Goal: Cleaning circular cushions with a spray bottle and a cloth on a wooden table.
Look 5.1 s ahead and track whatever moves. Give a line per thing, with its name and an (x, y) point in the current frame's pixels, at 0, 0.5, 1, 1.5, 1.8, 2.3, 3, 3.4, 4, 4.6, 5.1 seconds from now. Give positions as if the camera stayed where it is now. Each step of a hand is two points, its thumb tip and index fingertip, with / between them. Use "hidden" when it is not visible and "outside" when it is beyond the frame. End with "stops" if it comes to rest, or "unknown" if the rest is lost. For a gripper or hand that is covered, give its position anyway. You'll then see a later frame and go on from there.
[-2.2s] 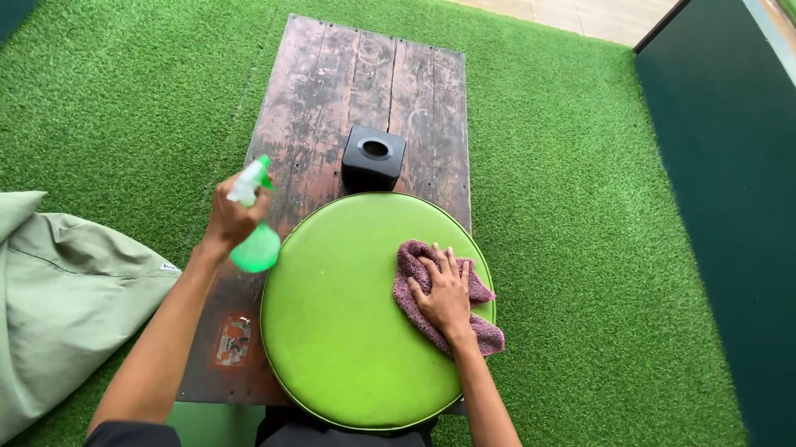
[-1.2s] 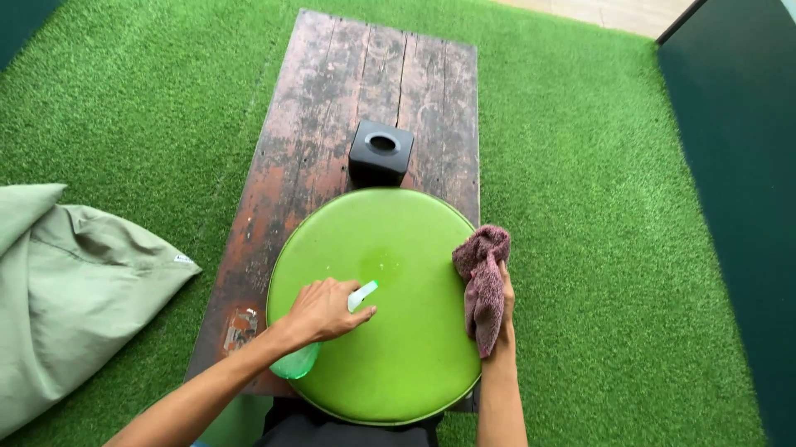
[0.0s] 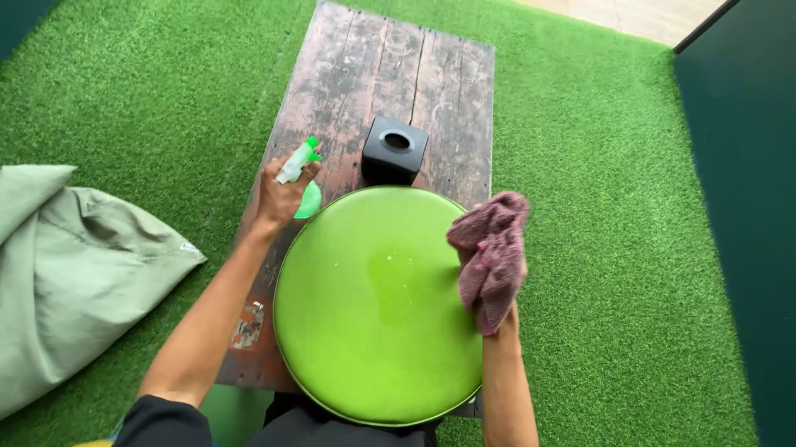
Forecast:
purple cloth: (491, 255) (408, 292) (468, 242) (460, 356) (462, 241) (446, 325) (386, 252) (465, 261) (462, 308) (389, 327) (450, 233)
round lime green cushion: (386, 304) (394, 302) (388, 297) (405, 277) (400, 283) (392, 285) (392, 276) (387, 274) (393, 285) (396, 294) (392, 296)
left hand: (324, 163)/(317, 168) (356, 249)/(340, 223) (358, 249)/(344, 225) (348, 237)/(346, 223) (351, 238)/(347, 220) (339, 225)/(325, 210) (338, 226)/(324, 212) (338, 230)/(324, 214) (338, 230)/(327, 213) (336, 233)/(328, 213) (348, 247)/(328, 214)
right hand: (451, 266)/(460, 244) (366, 301)/(362, 287) (447, 230)/(454, 212) (432, 369)/(424, 344) (434, 224)/(444, 205) (417, 333)/(411, 302) (362, 267)/(357, 236) (435, 252)/(444, 230) (429, 307)/(425, 285) (359, 343)/(353, 305) (421, 218)/(431, 200)

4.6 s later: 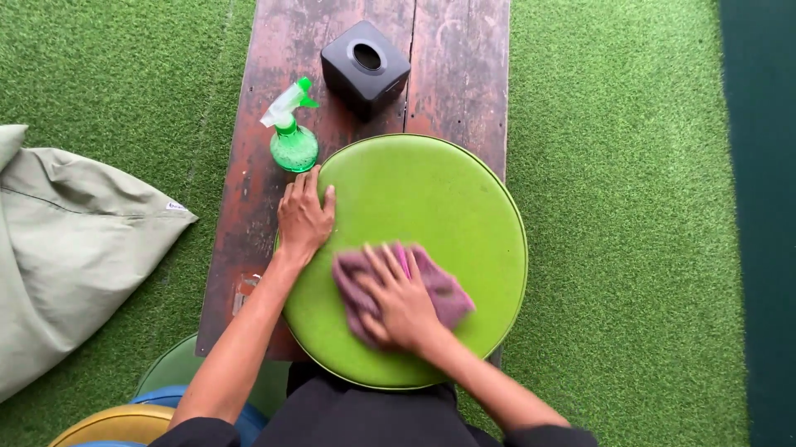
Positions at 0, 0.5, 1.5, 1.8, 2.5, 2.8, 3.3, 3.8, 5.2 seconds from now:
purple cloth: (396, 293) (457, 184) (436, 168) (401, 283) (464, 190) (369, 227) (490, 296) (464, 225) (399, 371)
round lime green cushion: (402, 261) (398, 261) (399, 267) (398, 267) (397, 260) (399, 263) (398, 266) (394, 286) (393, 303)
left hand: (329, 192)/(317, 169) (344, 207)/(317, 170) (328, 197)/(317, 171) (325, 196)/(316, 170) (331, 196)/(317, 169) (319, 191)/(316, 170) (323, 194)/(319, 171) (322, 206)/(318, 185) (315, 220)/(315, 200)
right hand: (365, 311)/(356, 272) (424, 168)/(435, 146) (398, 156)/(399, 132) (376, 311)/(360, 275) (438, 168)/(447, 147) (336, 239)/(339, 202) (467, 262)/(481, 240) (442, 189)/(465, 168) (377, 388)/(372, 347)

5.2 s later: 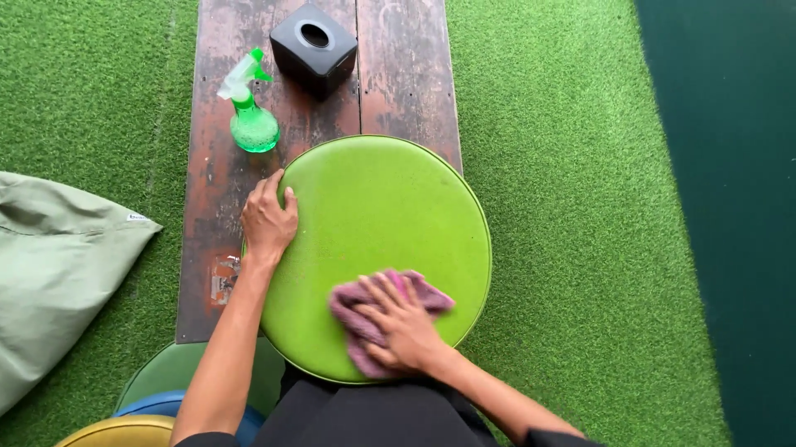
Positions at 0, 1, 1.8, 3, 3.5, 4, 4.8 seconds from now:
purple cloth: (383, 319) (338, 267) (328, 318) (357, 178) (324, 313) (344, 186) (332, 302)
round lime green cushion: (369, 258) (370, 247) stops
left hand: (284, 189)/(281, 172) (264, 220)/(258, 195) (222, 217)/(258, 190) (234, 219)/(252, 204) (246, 214)/(256, 196) (248, 219)/(255, 200) (224, 218)/(247, 200)
right hand: (364, 337)/(355, 301) (316, 277)/(296, 255) (328, 352)/(299, 327) (326, 169)/(324, 142) (321, 348)/(286, 318) (320, 179)/(313, 155) (328, 335)/(306, 310)

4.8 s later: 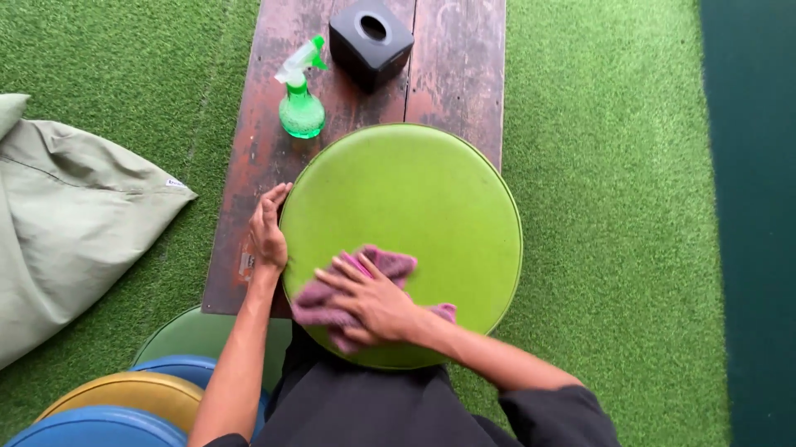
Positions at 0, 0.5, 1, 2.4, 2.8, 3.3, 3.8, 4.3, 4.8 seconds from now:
purple cloth: (353, 298) (420, 176) (418, 285) (352, 211) (459, 247) (349, 235) (453, 188) (396, 291) (419, 164)
left hand: (262, 202)/(285, 186) (287, 203)/(291, 184) (285, 204)/(291, 185) (299, 205)/(290, 186) (311, 206)/(294, 188) (296, 204)/(292, 187) (299, 205)/(291, 187) (291, 205)/(290, 187) (289, 208)/(292, 192)
right hand: (346, 330)/(328, 302) (396, 158)/(402, 138) (396, 289)/(386, 261) (336, 239)/(323, 201) (432, 228)/(431, 204) (328, 266)/(325, 222) (424, 170)/(438, 150) (376, 317)/(358, 278) (390, 161)/(395, 131)

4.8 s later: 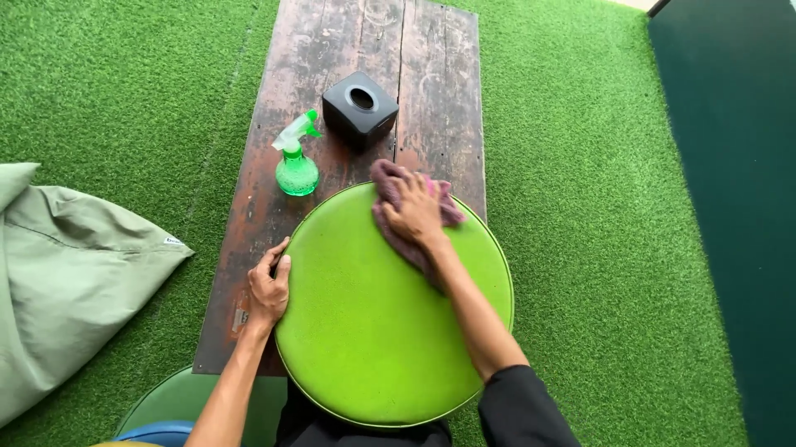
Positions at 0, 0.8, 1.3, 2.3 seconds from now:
purple cloth: (410, 214) (460, 278) (340, 326) (367, 342)
right hand: (382, 212)/(386, 184) (424, 252)/(438, 225) (323, 370)/(307, 325) (350, 371)/(332, 333)

